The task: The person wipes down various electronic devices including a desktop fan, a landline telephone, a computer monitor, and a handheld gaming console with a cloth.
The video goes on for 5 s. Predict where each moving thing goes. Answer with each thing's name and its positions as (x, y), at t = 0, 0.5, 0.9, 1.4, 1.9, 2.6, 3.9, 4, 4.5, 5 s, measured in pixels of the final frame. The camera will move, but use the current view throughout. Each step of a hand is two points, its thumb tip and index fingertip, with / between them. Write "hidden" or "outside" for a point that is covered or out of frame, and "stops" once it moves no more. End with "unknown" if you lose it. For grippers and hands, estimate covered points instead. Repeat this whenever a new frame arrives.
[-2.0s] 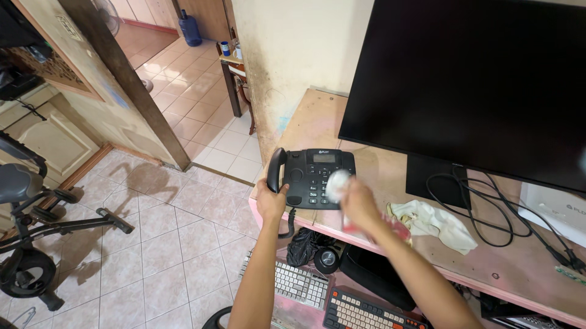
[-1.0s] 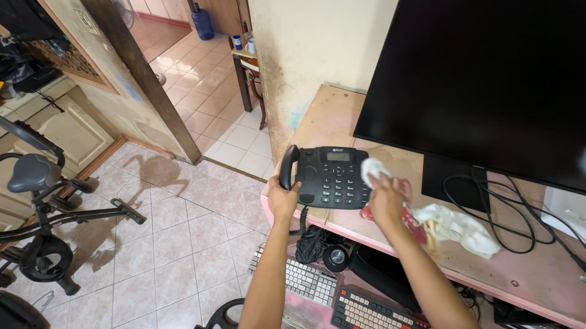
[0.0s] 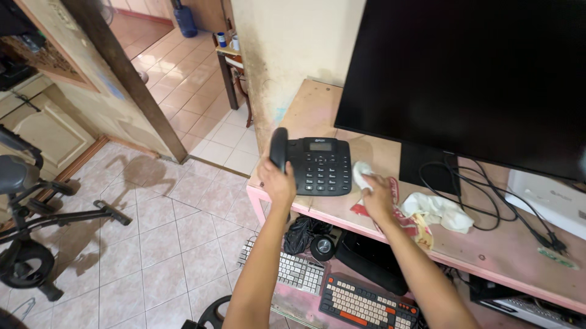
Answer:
black landline telephone base: (318, 166) (318, 166) (318, 166) (318, 166) (324, 165) (313, 158) (305, 101) (307, 100) (303, 105) (306, 121)
black telephone handset: (278, 151) (294, 150) (292, 153) (288, 152) (288, 154) (276, 154) (277, 101) (282, 99) (283, 102) (275, 113)
red and white patterned cloth: (379, 189) (380, 191) (380, 193) (379, 188) (378, 186) (370, 176) (354, 147) (340, 126) (320, 157) (400, 155)
left hand: (288, 163)/(268, 157) (306, 162)/(281, 153) (305, 168)/(277, 154) (295, 164)/(269, 159) (295, 167)/(285, 177) (283, 162)/(271, 163) (288, 121)/(264, 107) (292, 122)/(266, 104) (292, 124)/(265, 105) (283, 125)/(268, 119)
right hand: (366, 188)/(362, 174) (362, 190)/(358, 177) (362, 190)/(357, 178) (360, 187)/(356, 175) (355, 189)/(353, 173) (349, 183)/(344, 169) (329, 150)/(324, 137) (329, 126)/(331, 112) (303, 176)/(297, 166) (371, 158)/(368, 147)

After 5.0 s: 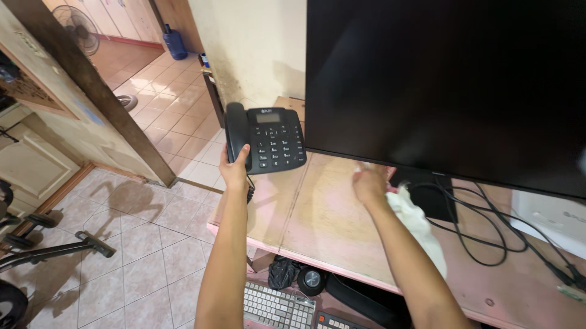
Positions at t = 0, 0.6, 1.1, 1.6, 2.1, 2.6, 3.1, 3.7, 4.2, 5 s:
black landline telephone base: (272, 141) (297, 158) (294, 165) stops
black telephone handset: (236, 133) (265, 142) (265, 143) (264, 153) stops
red and white patterned cloth: (380, 172) (371, 179) (390, 210) (490, 214) (393, 192) (410, 192) (469, 206) (511, 262) (448, 257) (512, 286)
white cloth with yellow trim: (418, 227) (418, 227) (418, 227) (458, 243) (382, 217) (380, 214) (376, 213) (371, 217) (366, 216) (366, 209)
black power cable: (478, 222) (478, 222) (478, 222) (478, 222) (478, 222) (478, 222) (542, 239) (548, 244) (483, 240) (478, 243)
left hand: (247, 146)/(232, 140) (266, 152)/(259, 143) (268, 156)/(254, 157) (429, 225)/(415, 192) (353, 199)/(352, 179) (360, 198)/(353, 180) (358, 198)/(353, 180) (357, 199)/(351, 182) (353, 202)/(350, 184) (417, 238)/(419, 211)
right hand: (349, 177)/(345, 165) (346, 195)/(344, 188) (383, 235)/(371, 219) (503, 222)/(527, 194) (374, 206)/(370, 186) (385, 191)/(386, 173) (451, 213)/(451, 197) (488, 273)/(486, 251) (440, 281)/(433, 257) (552, 316)/(545, 297)

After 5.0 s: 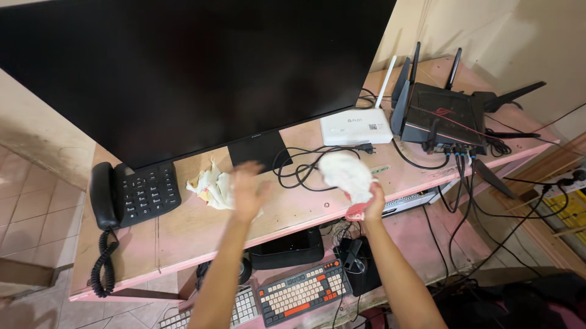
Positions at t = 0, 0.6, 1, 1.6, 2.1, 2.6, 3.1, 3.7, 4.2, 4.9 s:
red and white patterned cloth: (351, 182) (352, 174) (347, 168) (240, 205) (346, 174) (290, 162) (282, 139) (274, 143) (246, 144) (299, 148)
black power cable: (307, 167) (304, 183) (281, 197) (172, 235) (210, 193) (205, 191) (190, 193) (185, 199) (188, 201) (193, 197)
left hand: (270, 186)/(261, 166) (318, 176)/(315, 167) (287, 190)/(288, 184) (170, 233)/(164, 235) (196, 194)/(192, 196) (232, 178)/(220, 164) (226, 166)/(212, 151) (212, 167)/(195, 155) (215, 166)/(198, 156) (215, 165)/(203, 156)
right hand: (374, 187)/(368, 177) (373, 178)/(363, 171) (371, 168)/(356, 156) (253, 192)/(253, 192) (360, 163)/(361, 169) (292, 173)/(296, 151) (275, 150)/(273, 136) (265, 157)/(258, 143) (233, 164)/(227, 152) (288, 164)/(286, 150)

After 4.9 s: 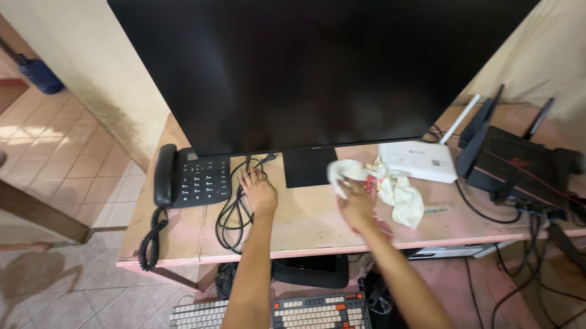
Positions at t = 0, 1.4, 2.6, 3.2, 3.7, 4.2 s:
red and white patterned cloth: (356, 185) (367, 209) stops
white cloth with yellow trim: (398, 195) (320, 147) (217, 20) (295, 70) (350, 119) (392, 139)
left hand: (265, 180)/(256, 168) (314, 143)/(319, 133) (166, 4)/outside (201, 8)/outside (343, 32)/outside (400, 25)/outside
right hand: (338, 196)/(339, 181) (315, 153)/(314, 118) (218, 57)/(192, 32) (301, 87)/(278, 70) (353, 124)/(334, 112) (392, 152)/(369, 133)

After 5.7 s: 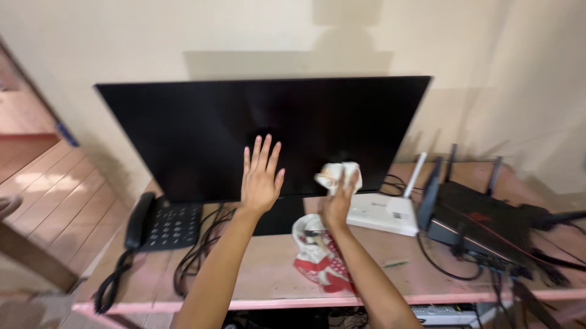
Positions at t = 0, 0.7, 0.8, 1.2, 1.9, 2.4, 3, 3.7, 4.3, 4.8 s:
white cloth with yellow trim: (339, 177) (313, 196) (276, 196) (225, 192) (246, 171) (225, 193) (219, 115) (422, 103) (344, 120) (364, 144)
left hand: (284, 170)/(278, 142) (188, 212)/(170, 193) (187, 212)/(169, 192) (183, 206)/(163, 186) (171, 201)/(148, 180) (165, 197)/(140, 177) (208, 178)/(185, 152) (308, 184)/(297, 156) (280, 190)/(268, 164) (270, 200)/(257, 175)
right hand: (338, 188)/(345, 168) (309, 211)/(297, 201) (271, 208)/(257, 198) (214, 209)/(202, 195) (233, 184)/(223, 166) (215, 208)/(202, 194) (207, 138)/(198, 125) (416, 126)/(421, 84) (333, 129)/(346, 107) (361, 153)/(370, 130)

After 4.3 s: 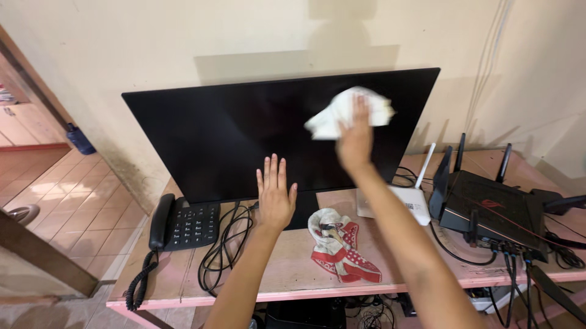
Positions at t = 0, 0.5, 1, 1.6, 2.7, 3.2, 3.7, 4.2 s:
red and white patterned cloth: (340, 247) (340, 247) (340, 247) (340, 247) (340, 247) (357, 244) (392, 245) (419, 208)
white cloth with yellow trim: (351, 113) (369, 136) (390, 163) (370, 190) (279, 237) (294, 241) (288, 248) (288, 248)
small green and white strip: (406, 251) (406, 251) (406, 251) (406, 251) (406, 251) (406, 251) (378, 233) (356, 219)
left hand: (294, 184)/(282, 159) (284, 194)/(271, 171) (321, 204)/(310, 178) (327, 218)/(316, 193) (286, 240)/(269, 218) (298, 254)/(286, 230) (358, 260)/(361, 247) (355, 234)/(354, 223)
right hand: (342, 122)/(353, 100) (369, 144)/(377, 121) (395, 168)/(395, 145) (366, 193)/(381, 181) (292, 233)/(284, 225) (352, 241)/(356, 226) (401, 228)/(414, 217) (416, 206)/(423, 188)

